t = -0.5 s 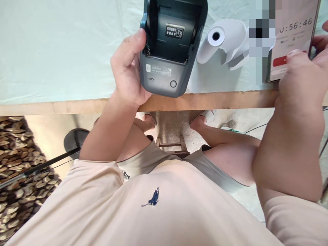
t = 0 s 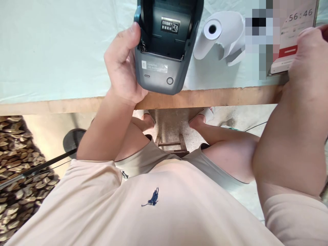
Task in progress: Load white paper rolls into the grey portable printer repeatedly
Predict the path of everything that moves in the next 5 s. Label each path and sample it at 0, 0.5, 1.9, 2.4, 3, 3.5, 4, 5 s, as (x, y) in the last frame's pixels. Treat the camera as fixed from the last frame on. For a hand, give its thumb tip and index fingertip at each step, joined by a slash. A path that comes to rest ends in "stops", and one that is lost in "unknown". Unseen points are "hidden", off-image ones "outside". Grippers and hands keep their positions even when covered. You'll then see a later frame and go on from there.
smartphone: (292, 34) (293, 32) hidden (294, 30) (297, 31) (294, 24) (285, 45) (289, 55)
left hand: (136, 19)/(156, 30) (138, 28)/(157, 35) (137, 26)/(155, 32) (137, 24)/(164, 26) (135, 27)/(165, 21) (135, 25)/(156, 35) (137, 26)/(152, 43) (139, 24)/(156, 39)
right hand: (309, 36)/outside (318, 36)/(314, 25) unknown

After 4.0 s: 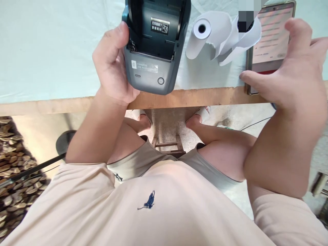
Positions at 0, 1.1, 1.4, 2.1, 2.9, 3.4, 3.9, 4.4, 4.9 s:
grey portable printer: (156, 44) (156, 45) (156, 46) (156, 42) (156, 40) (153, 38) (141, 43) (137, 43) (149, 42)
white paper roll with wide black core: (242, 36) (242, 36) (242, 36) (242, 36) (242, 36) (206, 17) outside (128, 20) (140, 34)
smartphone: (270, 45) (274, 54) stops
left hand: (123, 24)/(140, 42) (124, 22)/(143, 37) (126, 22)/(155, 20) (115, 33)/(136, 36) (110, 43)/(138, 55) (112, 39)/(142, 50) (117, 25)/(140, 29) (112, 20)/(135, 22) (143, 57)/(141, 23)
right hand: (246, 78)/(290, 28) (300, 70)/(296, 52) unknown

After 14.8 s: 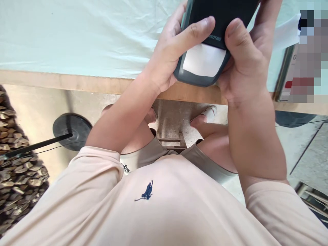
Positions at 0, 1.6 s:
grey portable printer: (211, 36) (212, 27)
white paper roll with narrow core: (205, 58) (218, 20)
left hand: (214, 17)/outside (199, 13)/(210, 10)

